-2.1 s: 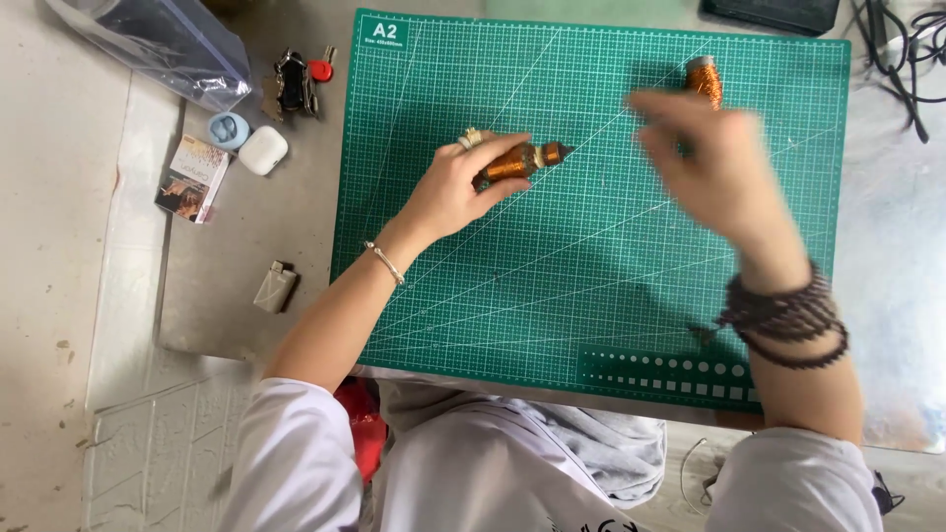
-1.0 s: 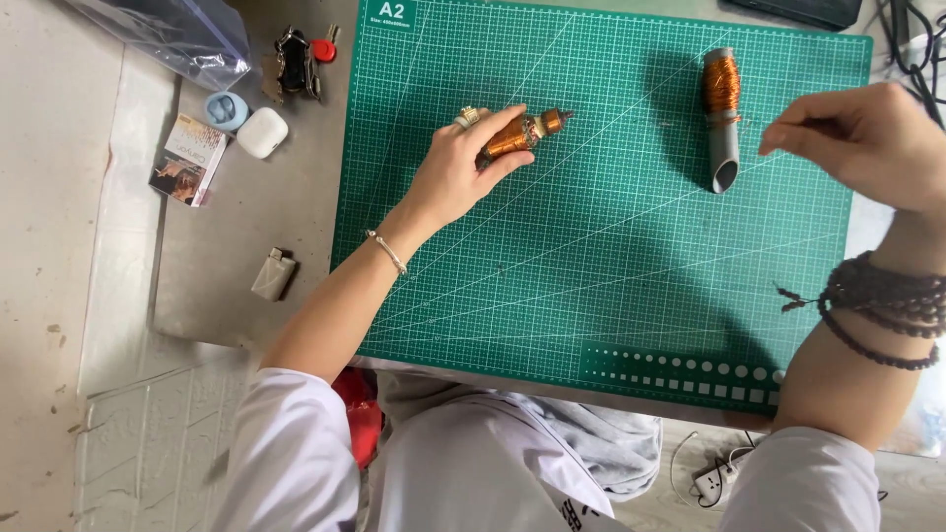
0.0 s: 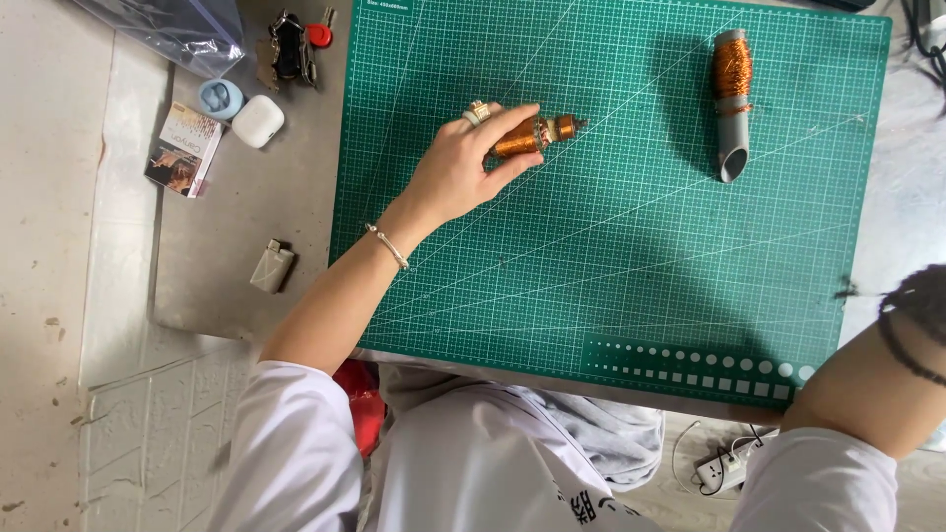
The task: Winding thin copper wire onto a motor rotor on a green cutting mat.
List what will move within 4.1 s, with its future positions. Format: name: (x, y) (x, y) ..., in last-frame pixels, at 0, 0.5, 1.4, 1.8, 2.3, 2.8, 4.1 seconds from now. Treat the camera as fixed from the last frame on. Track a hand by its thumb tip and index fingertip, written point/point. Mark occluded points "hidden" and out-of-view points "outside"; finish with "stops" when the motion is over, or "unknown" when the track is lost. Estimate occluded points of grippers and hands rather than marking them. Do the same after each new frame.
copper-wound motor rotor: (534, 136) (553, 177) (527, 132) (535, 143) (546, 155) (531, 138) (566, 213)
thin copper wire strand: hidden hidden (652, 95) (700, 96) (675, 111) (640, 133) (582, 194)
left hand: (537, 163)/(536, 107) (549, 201)/(551, 145) (534, 159)/(526, 107) (540, 169)/(535, 119) (546, 175)/(545, 129) (537, 161)/(531, 115) (566, 226)/(574, 199)
right hand: (861, 108)/(823, 92) (589, 158)/(559, 152) (775, 92)/(779, 109) (861, 38)/(846, 63) (602, 176)/(598, 102) (672, 140)/(665, 138) (593, 201)/(572, 192)

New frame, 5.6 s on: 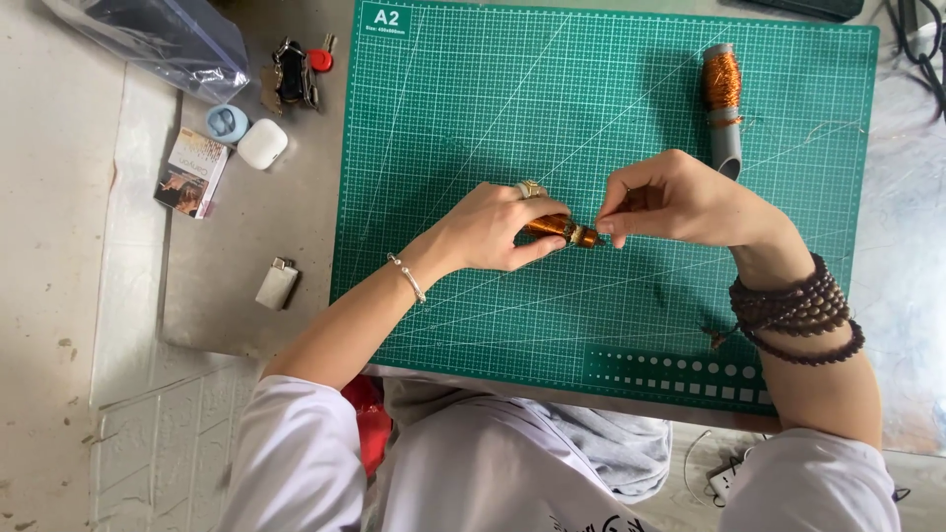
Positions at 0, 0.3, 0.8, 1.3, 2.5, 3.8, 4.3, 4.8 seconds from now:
thin copper wire strand: (594, 228) (592, 223) (585, 208) (587, 208) (582, 206) (575, 213) (585, 197) (580, 193)
left hand: (563, 243)/(566, 218) (568, 244)/(571, 221) (567, 249)/(575, 224) (564, 248)/(575, 224) (557, 255)/(570, 227) (552, 256)/(559, 238) (561, 254)/(568, 216) (560, 239)/(562, 203)
right hand: (601, 227)/(594, 235) (603, 223)/(595, 229) (594, 189)/(590, 190) (593, 187)/(590, 189) (589, 182)/(597, 180) (577, 189)/(592, 192) (586, 165)/(593, 167) (576, 176)/(584, 178)

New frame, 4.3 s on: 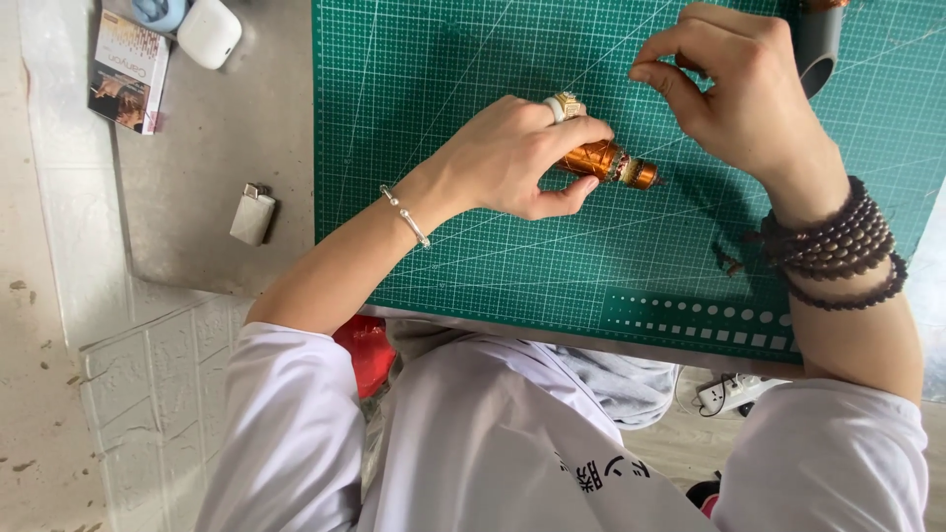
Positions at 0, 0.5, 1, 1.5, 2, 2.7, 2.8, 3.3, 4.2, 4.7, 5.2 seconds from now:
copper-wound motor rotor: (606, 163) (609, 143) (594, 89) (573, 60) (556, 44) (516, 14) (507, 6) outside (572, 61) (570, 49) (559, 53)
thin copper wire strand: (628, 106) (622, 101) (613, 73) (605, 77) (600, 61) (612, 35) (613, 26) (630, 8) (602, 76) (591, 68) (581, 76)
left hand: (591, 183)/(604, 133) (594, 163)/(600, 115) (587, 122)/(599, 69) (582, 86)/(591, 34) (568, 71)/(573, 17) (535, 39)/outside (524, 31)/outside outside (586, 94)/(589, 40) (574, 78)/(591, 24) (561, 83)/(580, 41)
right hand: (635, 62)/(644, 65) (620, 77)/(630, 80) (637, 86)/(616, 78) (611, 78)/(607, 85) (619, 68)/(600, 79) (662, 56)/(637, 75) (669, 49)/(645, 68) (692, 34)/(669, 53) (596, 67)/(586, 89) (603, 69)/(584, 73) (595, 83)/(575, 89)

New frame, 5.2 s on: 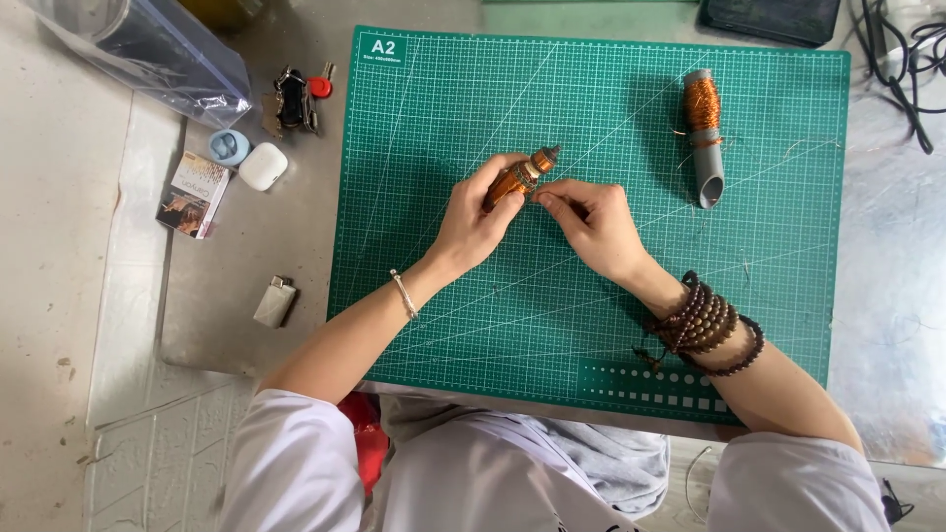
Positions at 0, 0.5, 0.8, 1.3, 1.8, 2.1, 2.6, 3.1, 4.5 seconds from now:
copper-wound motor rotor: (519, 179) (517, 177) (515, 174) (512, 170) (512, 167) (515, 168) (514, 165) (521, 167) (504, 155)
left hand: (522, 198)/(533, 171) (520, 195)/(530, 167) (520, 194)/(525, 165) (516, 190)/(522, 161) (514, 177)/(524, 155) (517, 178)/(525, 154) (511, 174)/(523, 152) (524, 179)/(514, 167) (509, 171)/(515, 138)

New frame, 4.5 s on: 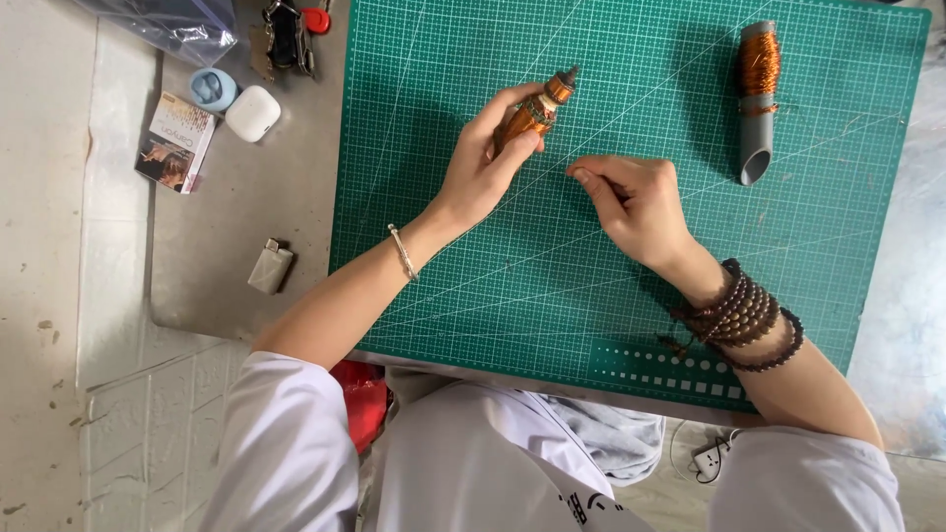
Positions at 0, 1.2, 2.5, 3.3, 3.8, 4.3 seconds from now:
left hand: (538, 133)/(548, 94) (531, 134)/(549, 118) (536, 150)/(550, 120) (529, 139)/(548, 111) (532, 137)/(541, 105) (528, 140)/(543, 106)

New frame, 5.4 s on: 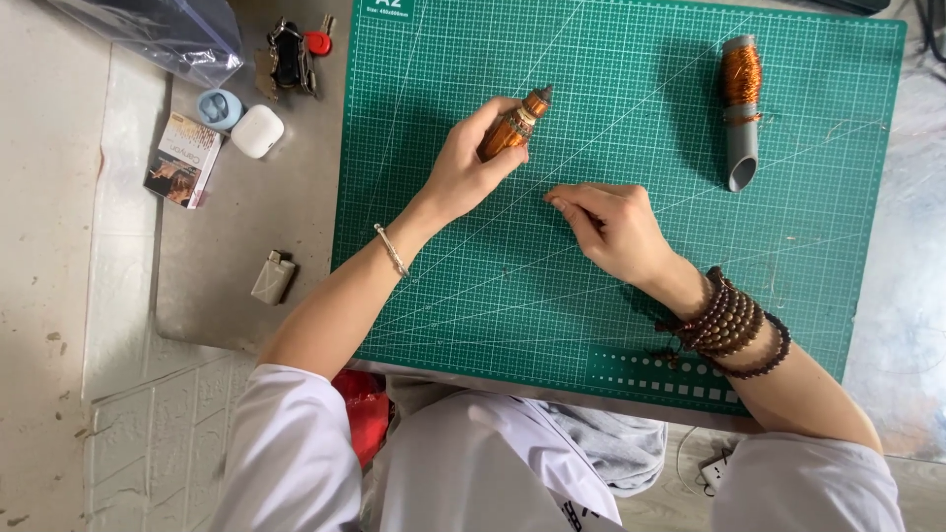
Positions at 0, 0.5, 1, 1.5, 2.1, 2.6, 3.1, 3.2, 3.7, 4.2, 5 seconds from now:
left hand: (524, 155)/(534, 122) (522, 144)/(532, 119) (515, 144)/(533, 123) (515, 141)/(534, 121) (511, 143)/(533, 119) stops

